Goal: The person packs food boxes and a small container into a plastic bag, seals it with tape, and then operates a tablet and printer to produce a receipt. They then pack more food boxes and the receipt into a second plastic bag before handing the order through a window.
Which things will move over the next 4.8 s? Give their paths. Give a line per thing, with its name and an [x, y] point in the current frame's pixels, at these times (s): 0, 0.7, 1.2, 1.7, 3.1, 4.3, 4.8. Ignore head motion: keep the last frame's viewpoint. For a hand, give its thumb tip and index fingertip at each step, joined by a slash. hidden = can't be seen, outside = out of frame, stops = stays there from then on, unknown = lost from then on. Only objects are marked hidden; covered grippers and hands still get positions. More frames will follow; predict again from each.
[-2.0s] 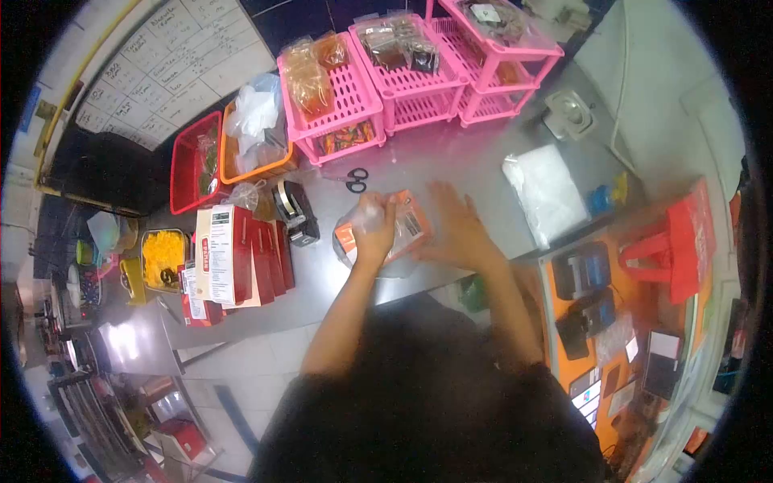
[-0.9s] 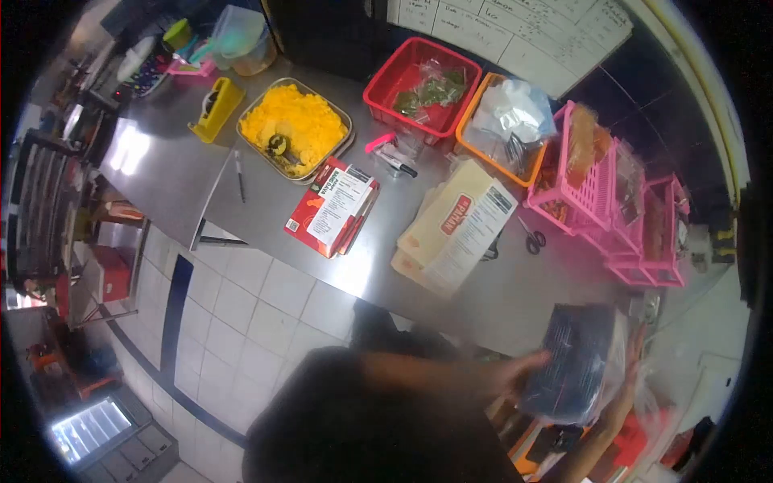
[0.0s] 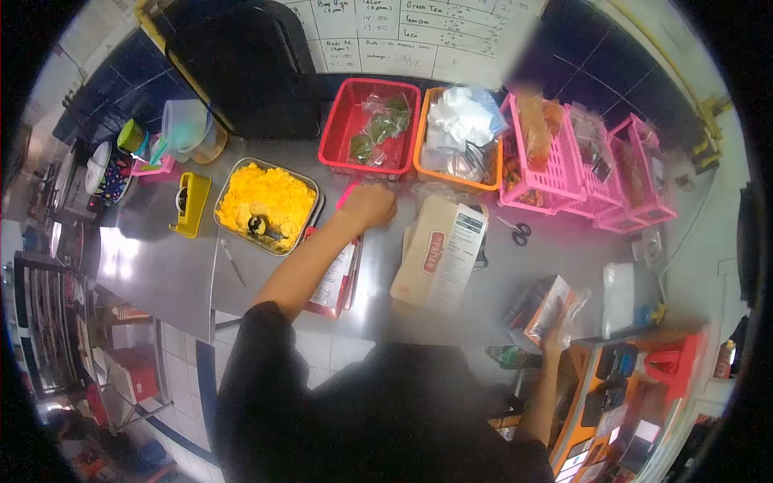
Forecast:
orange food box in clear plastic bag: [543, 313] [544, 311] [544, 309] [544, 310] [555, 313] [576, 313] [574, 311]
left hand: [386, 214]/[383, 204] [374, 200]/[379, 196] [371, 191]/[376, 184] [375, 192]/[373, 188] [373, 174]/[365, 174] [556, 330]/[563, 323] [556, 322]/[563, 317]
right hand: [563, 307]/[559, 297] [561, 305]/[563, 297] [562, 309]/[571, 303] [560, 311]/[572, 304] [558, 317]/[559, 314] [571, 334]/[575, 325] [562, 334]/[575, 321]

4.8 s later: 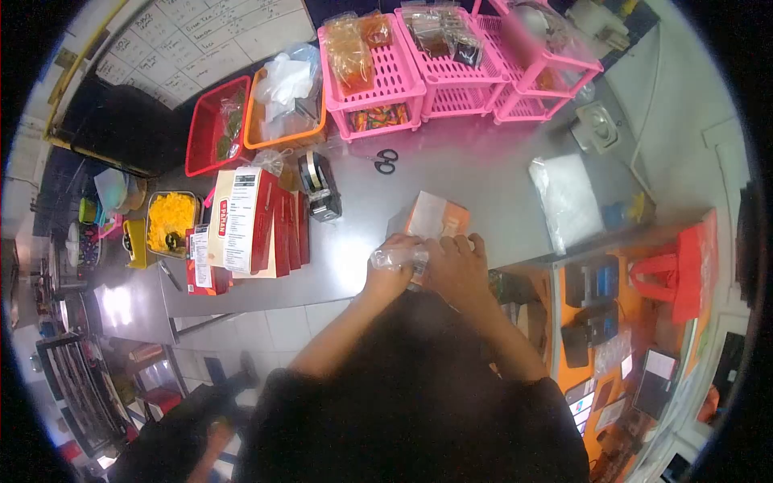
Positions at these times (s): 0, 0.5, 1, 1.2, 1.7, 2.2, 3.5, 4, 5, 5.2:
orange food box in clear plastic bag: [432, 229] [435, 233] [435, 232] [434, 232] [434, 231] [434, 231] [428, 236] [440, 251] [717, 378] [702, 386]
left hand: [411, 250]/[420, 241] [425, 253]/[430, 256] [425, 246]/[426, 246] [425, 245]/[426, 244] [426, 248]/[426, 247] [425, 248]/[423, 247] [405, 245]/[403, 233] [428, 235]/[431, 235] [490, 310]/[489, 306] [494, 317]/[494, 314]
right hand: [418, 263]/[435, 243] [446, 247]/[439, 250] [445, 246]/[435, 255] [446, 245]/[435, 254] [444, 246]/[435, 257] [444, 246]/[435, 255] [430, 257]/[426, 244] [449, 247]/[444, 242] unknown

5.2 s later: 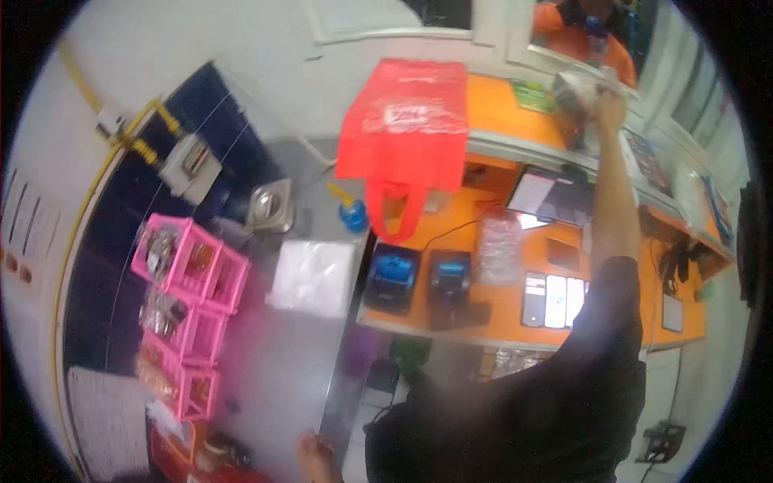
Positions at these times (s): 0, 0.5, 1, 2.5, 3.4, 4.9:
orange food box in clear plastic bag: [582, 106] [705, 244] hidden hidden hidden hidden
stack of cream and red food boxes: outside outside outside outside [278, 410] [240, 389]
small red food boxes with receipt: outside outside outside outside outside [265, 476]
left hand: [314, 435]/[315, 432] [322, 441]/[326, 437] [307, 480]/[311, 479] outside [245, 434]/[251, 421] outside/[261, 476]
right hand: [596, 84]/[599, 82] [685, 391]/[726, 345] unknown

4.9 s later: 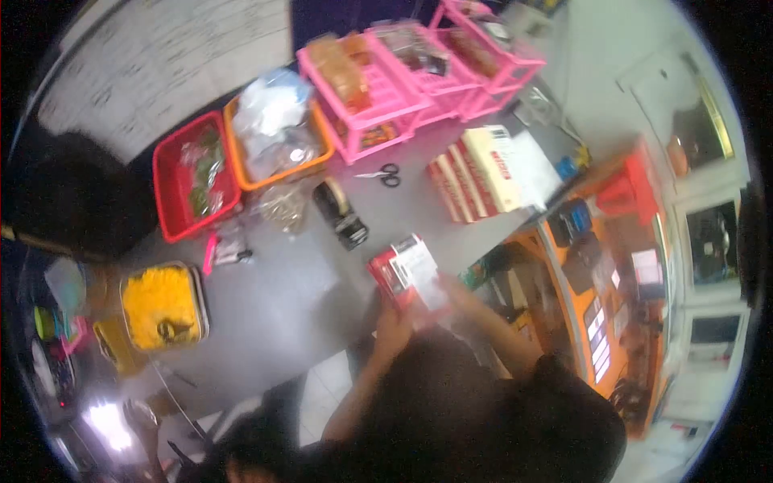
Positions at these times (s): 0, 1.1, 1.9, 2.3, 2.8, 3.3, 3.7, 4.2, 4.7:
small red food boxes with receipt: [411, 278] [420, 227] stops
left hand: [410, 296]/[391, 274] [449, 209]/[436, 209] [454, 208]/[443, 209] [447, 211]/[438, 213] [427, 217]/[419, 220] [425, 217]/[418, 220] [418, 250]/[413, 253] [564, 255]/[559, 253] [594, 258]/[599, 249]
right hand: [434, 273]/[424, 271] [599, 340]/[605, 340] [601, 343]/[608, 341] [637, 301]/[648, 299] [638, 292]/[651, 291] [627, 297]/[641, 292] [613, 276]/[616, 271] [606, 262]/[606, 247] [604, 263]/[605, 248]

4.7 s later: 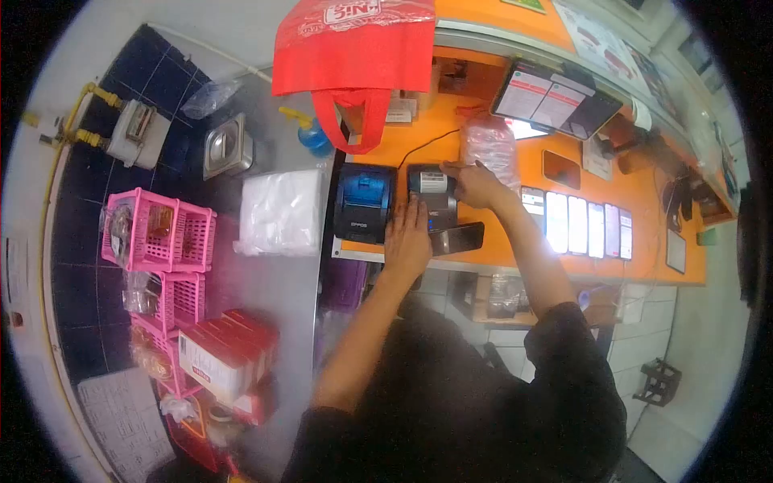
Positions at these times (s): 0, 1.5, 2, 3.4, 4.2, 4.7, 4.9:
printed paper receipt: [432, 182] [430, 180] [433, 162] [365, 320] outside outside outside
left hand: [422, 226]/[420, 202] [420, 231]/[419, 204] [419, 227]/[419, 204] [330, 290]/[334, 279] outside outside outside
right hand: [462, 187]/[446, 163] [436, 184]/[425, 164] [433, 140]/[423, 120] [360, 305]/[358, 302] outside outside outside

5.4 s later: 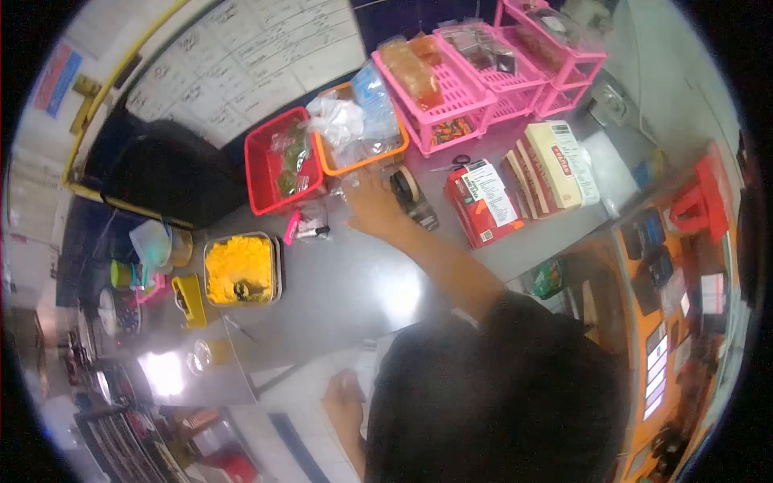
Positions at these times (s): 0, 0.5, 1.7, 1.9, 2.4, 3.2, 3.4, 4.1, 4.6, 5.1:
printed paper receipt: [366, 380] [394, 380] [390, 279] [397, 264] [399, 261] [491, 252] [491, 252] [491, 252] hidden hidden
small clear bag of rubber bands: [354, 188] [373, 232] [550, 236] stops
black tape dispenser: [413, 199] [413, 199] [413, 192] [395, 198] [389, 210] [389, 210] [389, 210] [389, 210] hidden hidden
left hand: [354, 374]/[353, 372] [383, 372]/[380, 370] [389, 280]/[389, 283] [395, 265]/[387, 269] [401, 273]/[383, 272] [553, 196]/[535, 194] [561, 175]/[555, 178] [593, 174]/[569, 173] [603, 205]/[580, 196] [582, 263]/[588, 255]
right hand: [351, 228]/[346, 194] [391, 254]/[385, 227] [418, 223]/[440, 187] [397, 226]/[416, 196] [455, 292]/[444, 279] [718, 203]/[723, 191] [721, 202]/[723, 190] [624, 205]/[624, 194] [594, 301]/[588, 302] [600, 304]/[598, 306]

